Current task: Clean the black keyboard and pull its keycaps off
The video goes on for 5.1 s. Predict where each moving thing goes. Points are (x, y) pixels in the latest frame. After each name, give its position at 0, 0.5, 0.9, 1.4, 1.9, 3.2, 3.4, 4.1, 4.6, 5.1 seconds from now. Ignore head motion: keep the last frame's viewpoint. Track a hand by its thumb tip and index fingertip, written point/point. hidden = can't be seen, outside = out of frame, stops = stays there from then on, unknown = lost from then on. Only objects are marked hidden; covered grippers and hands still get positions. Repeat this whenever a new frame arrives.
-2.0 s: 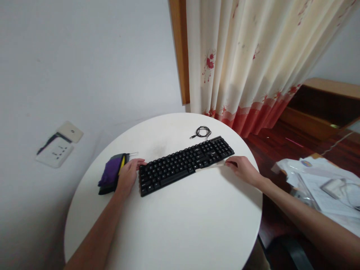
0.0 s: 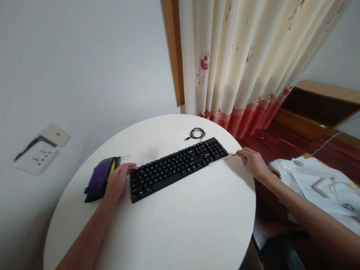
white toothbrush: (225, 157) (225, 156) (231, 152) (230, 153) (232, 149) (246, 134) (240, 128) (147, 172) (139, 184) (145, 193)
right hand: (237, 155)/(234, 156) (240, 155)/(236, 156) (246, 152)/(242, 154) (243, 152)/(240, 155) (244, 145)/(242, 148) (259, 134)/(258, 135) (255, 131)/(253, 134) (161, 170)/(155, 173) (149, 190)/(145, 202) (157, 203)/(153, 214)

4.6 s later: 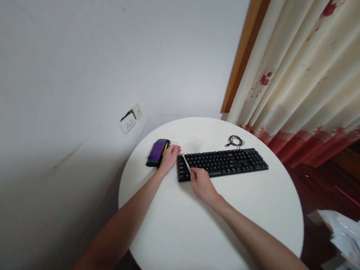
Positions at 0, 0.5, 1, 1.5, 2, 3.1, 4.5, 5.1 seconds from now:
white toothbrush: (188, 166) (191, 175) (203, 195) (192, 166) (196, 173) (197, 163) (208, 192) (198, 161)
right hand: (193, 174)/(189, 182) (199, 187)/(195, 195) (211, 208)/(206, 217) (195, 172)/(189, 169) (201, 184)/(197, 176) (201, 170)/(197, 164) (215, 203)/(209, 195) (203, 167)/(198, 163)

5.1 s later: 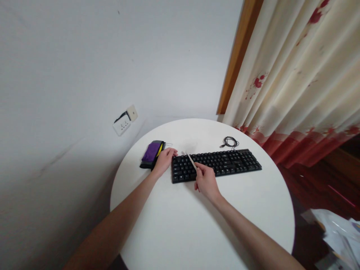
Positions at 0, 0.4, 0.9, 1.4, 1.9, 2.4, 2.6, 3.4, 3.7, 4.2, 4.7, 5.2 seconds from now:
white toothbrush: (192, 163) (196, 174) (202, 184) (209, 181) (198, 164) (202, 174) (206, 180) (209, 167) (204, 165) (209, 174) (214, 185) (216, 172)
right hand: (198, 168)/(192, 165) (201, 183)/(196, 176) (209, 198)/(203, 189) (218, 194)/(212, 186) (202, 171)/(197, 165) (209, 185)/(204, 177) (213, 192)/(207, 183) (214, 173)/(209, 168) (209, 169)/(204, 166) (216, 184)/(210, 179) (221, 195)/(216, 189) (224, 179)/(218, 175)

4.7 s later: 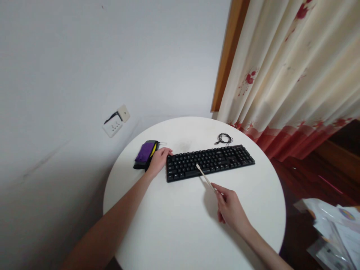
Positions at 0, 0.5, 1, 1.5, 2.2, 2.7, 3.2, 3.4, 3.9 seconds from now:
white toothbrush: (208, 181) (210, 169) (202, 162) (208, 171) (215, 183) (207, 160) (210, 166) (212, 169) (214, 178)
right hand: (215, 191)/(211, 185) (217, 176)/(212, 172) (205, 168)/(201, 163) (213, 178)/(208, 173) (222, 191)/(217, 185) (211, 166)/(207, 161) (215, 173)/(211, 168) (217, 176)/(213, 171) (220, 185)/(216, 180)

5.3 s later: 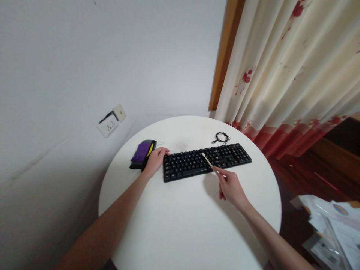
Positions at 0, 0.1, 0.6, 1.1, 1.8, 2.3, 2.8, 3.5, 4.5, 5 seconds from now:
white toothbrush: (213, 168) (212, 170) (219, 179) (218, 160) (220, 168) (230, 179) (221, 157) (226, 167) (232, 168) (222, 158)
right hand: (217, 173)/(212, 168) (216, 175)/(212, 170) (225, 185)/(220, 180) (225, 166)/(220, 163) (227, 173)/(222, 169) (238, 185)/(231, 181) (228, 160)/(222, 159) (234, 173)/(228, 170) (239, 172)/(231, 169) (227, 162)/(221, 159)

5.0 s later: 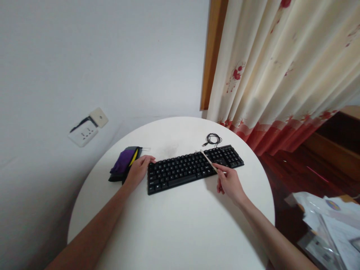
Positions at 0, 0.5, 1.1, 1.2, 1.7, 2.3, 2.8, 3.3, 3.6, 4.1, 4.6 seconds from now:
white toothbrush: (211, 164) (219, 173) (224, 185) (227, 189) (218, 159) (231, 187) (227, 160) (227, 172) (236, 186) (227, 155) (230, 166)
right hand: (216, 169)/(212, 164) (227, 180)/(223, 176) (231, 192)/(226, 187) (234, 196)/(228, 191) (222, 163)/(217, 161) (238, 194)/(233, 189) (232, 165)/(226, 161) (233, 178)/(228, 172) (243, 195)/(237, 187) (234, 161)/(228, 157) (237, 172)/(230, 168)

